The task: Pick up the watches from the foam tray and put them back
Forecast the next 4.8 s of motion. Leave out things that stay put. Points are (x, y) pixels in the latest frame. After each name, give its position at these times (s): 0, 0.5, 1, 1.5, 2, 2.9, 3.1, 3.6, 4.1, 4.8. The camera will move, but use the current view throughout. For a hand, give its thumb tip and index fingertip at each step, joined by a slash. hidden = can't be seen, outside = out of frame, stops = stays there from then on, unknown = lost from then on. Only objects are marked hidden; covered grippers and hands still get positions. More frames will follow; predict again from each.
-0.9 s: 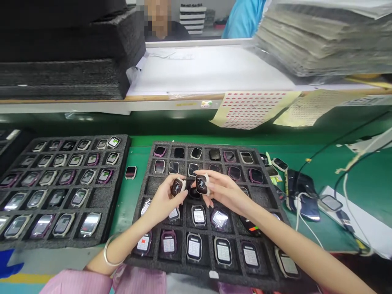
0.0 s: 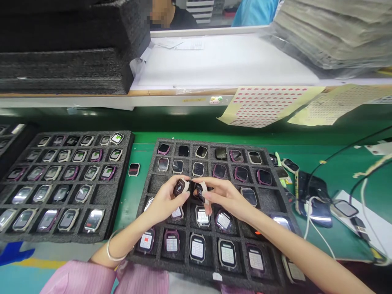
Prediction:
left hand: (190, 192)/(190, 180) (188, 191)/(189, 178) (189, 191)/(188, 180) (180, 184)/(182, 177) (181, 189)/(186, 177) (185, 197)/(186, 182) (184, 197)/(187, 184) (184, 198)/(187, 185) (183, 196)/(186, 184) (184, 194)/(185, 182)
right hand: (202, 193)/(192, 178) (203, 193)/(192, 179) (204, 192)/(193, 176) (205, 186)/(197, 172) (205, 189)/(196, 172) (200, 197)/(191, 180) (201, 197)/(191, 182) stops

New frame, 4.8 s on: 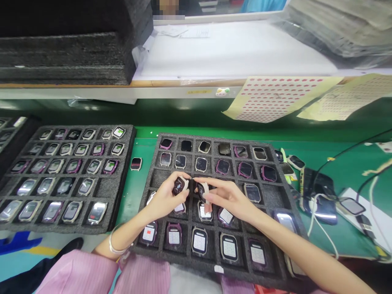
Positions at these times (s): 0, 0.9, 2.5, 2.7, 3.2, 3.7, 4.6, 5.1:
silver smartwatch: (179, 185) (185, 185) (164, 181) (165, 182) (161, 174) (161, 183) stops
silver smartwatch: (202, 191) (205, 186) (182, 180) (182, 180) (182, 180) (182, 180) hidden hidden
purple smartwatch: hidden hidden (202, 185) (202, 185) (202, 185) (202, 185) (207, 187) (211, 188)
left hand: (188, 189)/(189, 177) (183, 186)/(190, 174) (171, 179)/(172, 172) (173, 180)/(173, 172) (169, 185)/(167, 166) (171, 194)/(167, 171) (211, 194)/(204, 183) (219, 183)/(210, 175)
right hand: (205, 196)/(193, 179) (205, 186)/(198, 171) (217, 181)/(211, 167) (234, 182)/(229, 169) (262, 187)/(255, 185) (254, 195)/(248, 189) (222, 191)/(218, 187) unknown

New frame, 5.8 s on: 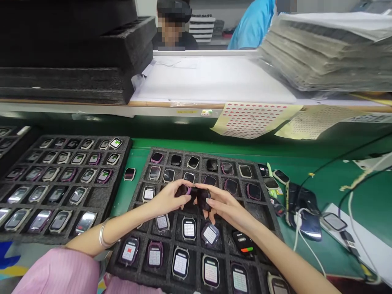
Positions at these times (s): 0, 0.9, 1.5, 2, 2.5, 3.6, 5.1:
purple smartwatch: (183, 192) (185, 197) (185, 197) (184, 196) (185, 194) (189, 193) (191, 197)
black smartwatch: (205, 198) (204, 203) (205, 203) (206, 204) (204, 203) (210, 197) (211, 207)
left hand: (191, 197)/(194, 186) (190, 202)/(195, 190) (191, 203)/(195, 190) (191, 202)/(195, 189) (193, 201)/(194, 185) (189, 197)/(194, 185) (198, 206)/(196, 191)
right hand: (206, 200)/(195, 183) (206, 203)/(194, 189) (206, 205)/(194, 188) (206, 205)/(195, 188) (208, 203)/(196, 186) (209, 200)/(203, 181) (242, 201)/(237, 196)

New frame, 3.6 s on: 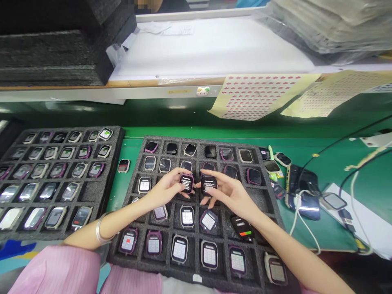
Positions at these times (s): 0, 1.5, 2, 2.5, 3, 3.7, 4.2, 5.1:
purple smartwatch: (186, 183) (188, 187) (186, 190) stops
black smartwatch: (209, 185) (210, 195) (210, 195) (210, 195) (210, 195) hidden hidden hidden
silver smartwatch: hidden (237, 199) (237, 198) (252, 192) (217, 184) (217, 208) (218, 205) (217, 198)
silver smartwatch: (149, 163) (149, 163) (149, 163) (150, 162) (173, 174) (190, 198) (190, 206) (190, 199)
left hand: (187, 186)/(192, 174) (195, 195)/(193, 180) (186, 189)/(182, 175) (160, 160)/(154, 163) (178, 162)/(182, 169) (190, 185)/(199, 197) (192, 196)/(203, 210) (194, 202)/(197, 197)
right hand: (207, 189)/(201, 169) (243, 187)/(238, 181) (232, 199)/(231, 190) (244, 185)/(245, 183) (219, 185)/(208, 166) (195, 203)/(193, 207) (197, 203)/(204, 203) (201, 201)/(202, 190)

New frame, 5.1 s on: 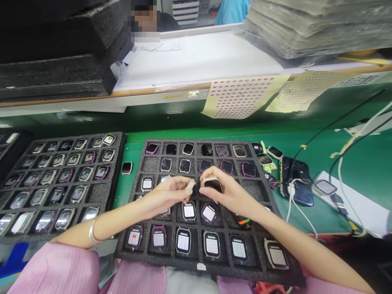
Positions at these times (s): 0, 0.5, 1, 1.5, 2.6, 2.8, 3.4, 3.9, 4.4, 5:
silver smartwatch: (213, 185) (206, 178) (204, 184) (204, 183) (204, 186) (204, 186) (204, 186) (206, 182) (207, 183) (217, 188)
silver smartwatch: (189, 187) (177, 179) (176, 180) (176, 179) (175, 180) (174, 178) (173, 177) (180, 177) stops
left hand: (193, 190)/(196, 187) (189, 184)/(188, 175) (182, 184)/(185, 174) (182, 185)/(185, 171) (182, 184)/(185, 173) (181, 184)/(184, 172) (180, 182)/(183, 170) (180, 179)/(184, 170) (181, 184)/(186, 172) (182, 185)/(187, 170)
right hand: (200, 189)/(200, 181) (209, 180)/(199, 165) (208, 186)/(196, 173) (207, 185)/(196, 172) (208, 188)/(196, 175) (207, 188)/(195, 174) (207, 187)/(196, 174) (207, 181)/(199, 167) (208, 181)/(200, 166) (217, 196)/(210, 176)

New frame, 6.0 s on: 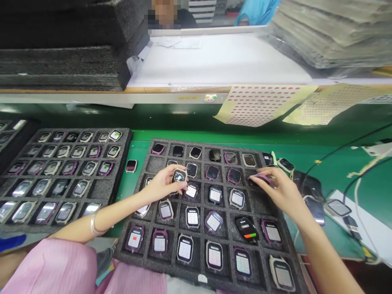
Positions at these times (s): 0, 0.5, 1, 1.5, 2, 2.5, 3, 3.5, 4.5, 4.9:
silver smartwatch: (179, 176) (184, 168) (183, 173) (185, 178) (184, 177) (184, 178) (183, 177) (190, 176) stops
purple smartwatch: (262, 180) (220, 168) (213, 174) (212, 178) (212, 181) (212, 183) (213, 184) (216, 178) (217, 180) (257, 178)
left hand: (189, 182)/(187, 170) (194, 172)/(191, 161) (193, 179)/(194, 167) (191, 186)/(196, 173) (192, 185)/(196, 172) (191, 185)/(197, 171) (192, 183)/(196, 171) (191, 178)/(196, 166) (193, 181)/(198, 167) (199, 177)/(199, 170)
right hand: (254, 176)/(258, 176) (223, 171)/(215, 154) (219, 178)/(207, 164) (215, 182)/(204, 168) (214, 185)/(202, 170) (214, 187)/(202, 170) (214, 188)/(202, 171) (217, 176)/(207, 163) (213, 196)/(207, 166) (249, 182)/(249, 171)

